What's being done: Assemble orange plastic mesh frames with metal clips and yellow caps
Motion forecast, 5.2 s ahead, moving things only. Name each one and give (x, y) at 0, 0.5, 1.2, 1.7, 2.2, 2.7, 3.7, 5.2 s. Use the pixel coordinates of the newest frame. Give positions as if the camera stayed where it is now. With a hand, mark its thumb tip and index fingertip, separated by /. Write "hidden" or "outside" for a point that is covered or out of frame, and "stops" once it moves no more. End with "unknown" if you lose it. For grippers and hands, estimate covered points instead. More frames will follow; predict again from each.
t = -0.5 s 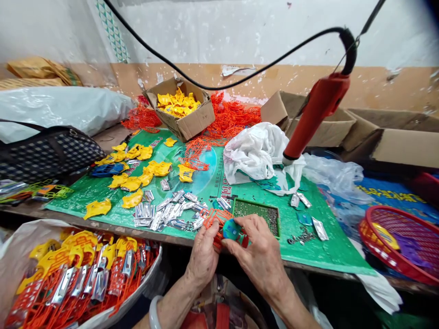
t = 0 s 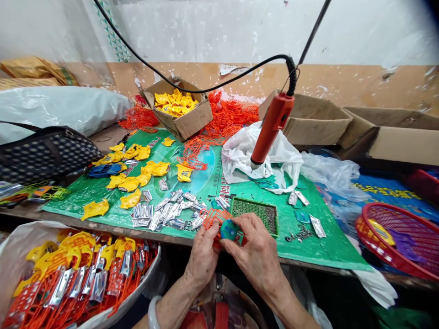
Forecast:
orange plastic mesh frame: (220, 228) (218, 227) (219, 229) (219, 230) (219, 229) (220, 230) (236, 257) (237, 249)
teal plastic piece: (228, 229) (226, 230) (227, 233) (228, 234) (227, 234) (227, 238) (240, 255) (240, 246)
red electric screwdriver: (272, 129) (272, 129) (272, 129) (272, 129) (272, 129) (272, 129) (272, 129) (291, 169)
left hand: (220, 221)/(224, 221) (218, 222)/(221, 220) (219, 223)/(224, 221) (221, 224)/(224, 221) (232, 238)/(230, 227) (231, 239)/(229, 227) (243, 256)/(241, 248) (244, 245)/(241, 239)
right hand: (229, 236)/(228, 222) (227, 236)/(226, 228) (227, 239)/(228, 232) (229, 239)/(229, 230) (228, 242)/(229, 238) (230, 247)/(228, 238) (287, 137)/(303, 110) (264, 180)/(269, 178)

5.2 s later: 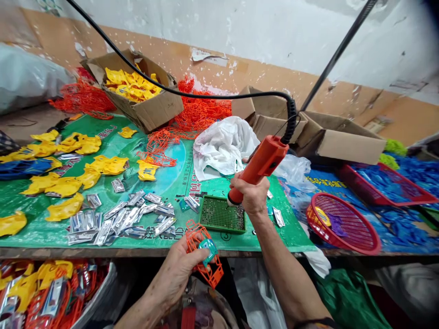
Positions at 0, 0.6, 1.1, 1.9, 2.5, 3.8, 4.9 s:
red electric screwdriver: (258, 168) (257, 169) (293, 177) (282, 211) (284, 214) (269, 170) (313, 200)
right hand: (232, 179)/(238, 177) (231, 180)/(238, 177) (243, 194)/(252, 174) (229, 228)/(245, 191) (223, 233)/(236, 204) (241, 180)/(245, 180) (245, 217)/(255, 192)

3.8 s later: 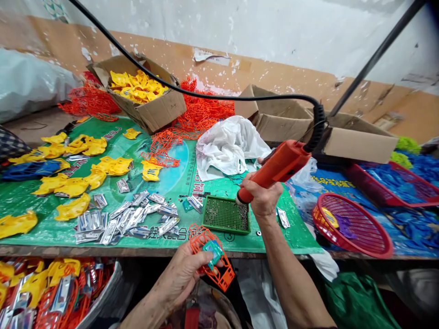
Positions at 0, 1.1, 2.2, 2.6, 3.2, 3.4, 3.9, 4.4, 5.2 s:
orange plastic mesh frame: (211, 258) (210, 250) (211, 251) (211, 251) (210, 253) (209, 254) (208, 249) stops
teal plastic piece: (213, 252) (210, 245) (212, 247) (212, 248) (210, 247) (210, 248) (210, 245) stops
red electric screwdriver: (274, 170) (320, 202) (314, 212) (312, 208) (312, 220) (316, 225) (307, 178) (278, 170) (275, 171)
left hand: (216, 254)/(218, 245) (215, 245)/(214, 238) (218, 247)/(217, 238) (218, 250)/(217, 241) (214, 248)/(215, 240) (214, 249)/(214, 241) (213, 245)/(213, 236) stops
right hand: (244, 180)/(248, 180) (249, 218)/(259, 193) (242, 228)/(248, 210) (244, 225)/(251, 205) (243, 232)/(261, 194) (242, 234)/(260, 197) (255, 189)/(265, 185) (248, 180)/(257, 169) (245, 181)/(249, 181)

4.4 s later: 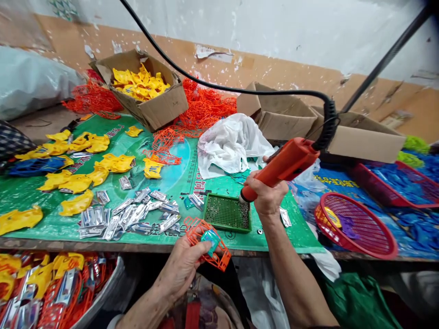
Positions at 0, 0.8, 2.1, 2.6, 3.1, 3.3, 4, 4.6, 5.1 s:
orange plastic mesh frame: (209, 244) (208, 243) (204, 245) (204, 246) (206, 247) (204, 246) (212, 260) (196, 297) outside
teal plastic piece: (211, 241) (210, 240) (208, 240) (207, 242) (209, 243) (207, 243) (214, 259) (200, 296) outside
red electric screwdriver: (280, 168) (277, 169) (292, 214) (293, 253) (303, 250) (284, 198) (293, 113) stops
silver metal clip: (285, 218) (285, 218) (285, 218) (285, 218) (285, 218) (285, 218) (287, 221) (289, 223) outside
left hand: (214, 242)/(214, 233) (213, 241)/(212, 233) (211, 239)/(211, 231) (212, 239)/(213, 233) (211, 238)/(213, 238) (213, 239)/(213, 232) (215, 258)/(215, 244) (198, 313)/(200, 277) outside/(200, 319)
right hand: (249, 177)/(258, 167) (247, 179)/(250, 179) (238, 234)/(253, 191) (228, 252)/(251, 207) (227, 253)/(244, 210) (226, 210)/(237, 207) (261, 194)/(266, 184) (286, 214)/(289, 210) (244, 315)/(240, 315)

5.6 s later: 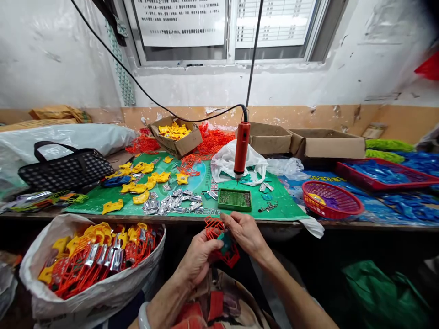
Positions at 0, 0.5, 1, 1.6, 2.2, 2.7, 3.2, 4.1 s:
orange plastic mesh frame: (222, 242) (212, 238) (211, 230) (216, 227) (222, 223) (222, 225) (223, 225) (225, 222)
teal plastic piece: (225, 242) (213, 242) (214, 237) (218, 231) (222, 225) (223, 225) (223, 224) (225, 221)
silver metal clip: (230, 231) (220, 233) (221, 227) (220, 233) (223, 233) hidden hidden hidden
left hand: (224, 245)/(224, 235) (212, 245)/(214, 233) (212, 237)/(215, 227) (221, 231)/(226, 237) (221, 238)/(224, 232) (219, 238)/(223, 235) (216, 240)/(224, 236) (215, 233)/(220, 230)
right hand: (222, 215)/(233, 231) (219, 238)/(218, 234) (218, 234)/(222, 231) (222, 238)/(221, 236) (231, 234)/(227, 230) (232, 241)/(228, 232) (234, 237)/(229, 232) (234, 236)/(228, 232)

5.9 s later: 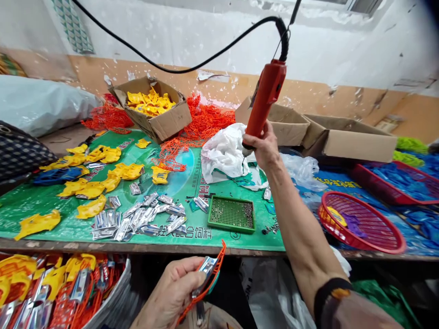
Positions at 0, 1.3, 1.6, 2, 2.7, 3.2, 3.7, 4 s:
orange plastic mesh frame: (208, 281) (204, 240) (204, 240) (209, 251) (218, 237) (215, 241) stops
red electric screwdriver: (264, 105) (266, 158) (265, 158) (265, 159) (288, 151) (277, 194) (269, 198) (267, 205)
silver metal clip: (206, 268) (202, 235) (202, 235) (206, 245) (216, 242) (214, 246) stops
left hand: (211, 275)/(217, 277) (204, 238)/(209, 230) (206, 237)/(209, 235) (210, 246)/(213, 245) (220, 244)/(224, 251) (219, 252)/(224, 260) (217, 256)/(223, 262) (219, 256)/(225, 261)
right hand: (242, 135)/(254, 118) (242, 175)/(245, 175) (241, 176)/(244, 175) (241, 176)/(244, 175) (255, 175)/(260, 166) (248, 218)/(261, 181) (240, 222)/(248, 192) (236, 230)/(249, 191)

